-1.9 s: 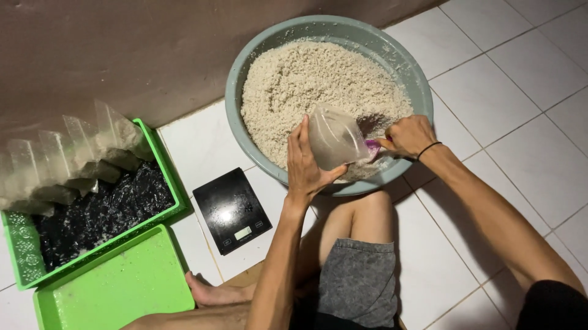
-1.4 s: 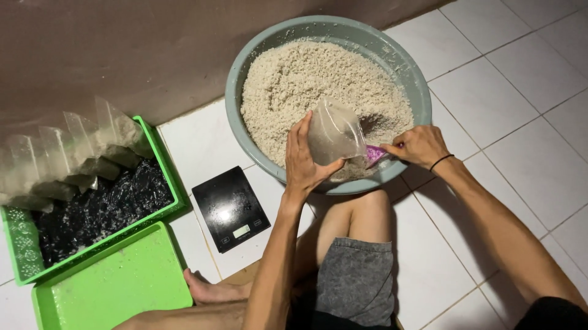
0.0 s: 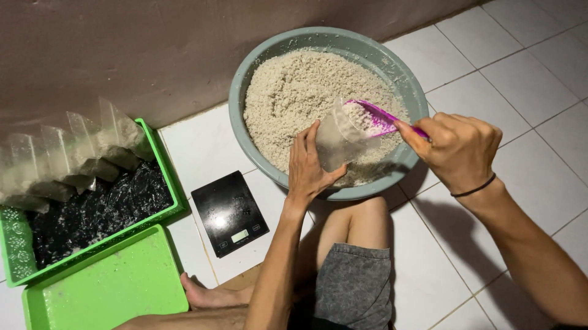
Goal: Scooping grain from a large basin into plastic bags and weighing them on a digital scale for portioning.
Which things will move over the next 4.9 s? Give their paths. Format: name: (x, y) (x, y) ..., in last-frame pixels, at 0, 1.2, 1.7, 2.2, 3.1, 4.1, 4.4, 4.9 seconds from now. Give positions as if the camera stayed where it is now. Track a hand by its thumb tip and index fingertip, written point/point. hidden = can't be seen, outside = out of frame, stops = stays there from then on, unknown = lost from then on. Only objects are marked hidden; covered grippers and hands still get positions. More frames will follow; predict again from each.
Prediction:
purple plastic scoop: (383, 119) (368, 157) (374, 160) (409, 107) (383, 120) (384, 119) (396, 102) (384, 137)
right hand: (394, 122)/(424, 139) (379, 149)/(386, 149) (387, 156)/(395, 159) (439, 116)/(437, 129) (397, 126)/(423, 142) (406, 132)/(413, 132) (421, 118)/(428, 119) (398, 142)/(407, 144)

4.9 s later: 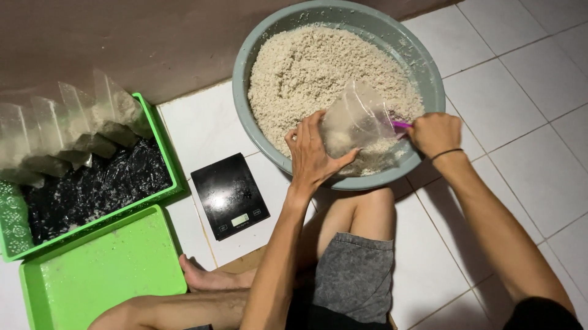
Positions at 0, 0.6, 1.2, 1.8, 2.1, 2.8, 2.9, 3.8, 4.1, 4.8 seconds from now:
purple plastic scoop: (395, 124) (383, 147) (431, 99) (403, 108) (395, 105) (391, 134) (383, 143) (417, 108) (422, 95) (398, 105)
right hand: (410, 131)/(420, 132) (396, 143)/(402, 146) (468, 112)/(466, 112) (423, 118)/(435, 115) (417, 114)/(428, 118) (400, 130)/(405, 135) (392, 131)/(397, 136) (444, 114)/(443, 117) (458, 101)/(457, 102) (421, 115)/(431, 115)

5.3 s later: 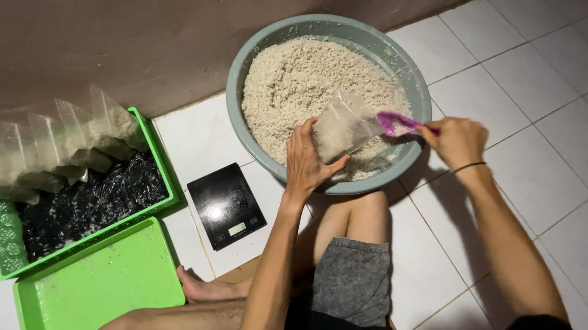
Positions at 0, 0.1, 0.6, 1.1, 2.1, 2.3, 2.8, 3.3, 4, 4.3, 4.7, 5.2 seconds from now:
purple plastic scoop: (397, 124) (393, 130) (372, 144) (374, 153) (391, 103) (384, 109) (407, 85) (375, 141) (374, 152) (407, 116) (393, 98) (379, 107)
right hand: (415, 131)/(420, 125) (411, 136)/(416, 137) (377, 142)/(386, 142) (383, 150)/(391, 153) (421, 113)/(420, 110) (406, 121)/(413, 118) (438, 100)/(443, 97) (389, 133)/(392, 138) (393, 148)/(396, 150) (435, 120)/(434, 117) (424, 109)/(424, 104) (403, 119)/(410, 117)

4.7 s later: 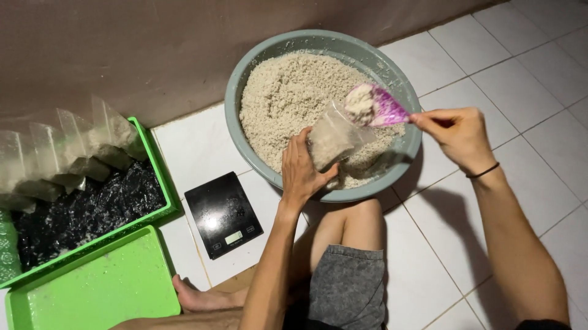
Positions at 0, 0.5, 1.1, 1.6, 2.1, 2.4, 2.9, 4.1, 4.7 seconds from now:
purple plastic scoop: (385, 108) (371, 117) (383, 149) (365, 163) (402, 103) (383, 111) (377, 117) (363, 160) (404, 107)
right hand: (414, 119)/(414, 114) (395, 128)/(401, 126) (397, 149)/(405, 150) (379, 159)/(385, 162) (430, 113)/(431, 111) (411, 122)/(411, 119) (397, 130)/(401, 126) (379, 153)/(382, 153) (428, 114)/(429, 111)

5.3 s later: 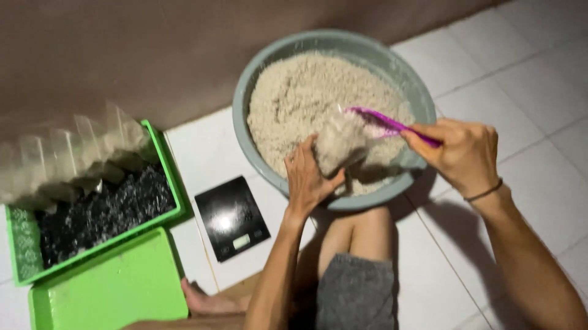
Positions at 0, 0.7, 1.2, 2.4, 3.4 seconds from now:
purple plastic scoop: (384, 123) (389, 154) (374, 168) (399, 109) (372, 170)
left hand: (344, 169)/(315, 135) (341, 173)/(317, 137) (342, 174)/(319, 137) (345, 169)/(317, 140) (313, 127)/(312, 123)
right hand: (405, 134)/(412, 128) (403, 155)/(412, 158) (391, 163)/(395, 165) (427, 123)/(433, 116) (365, 138)/(367, 132)

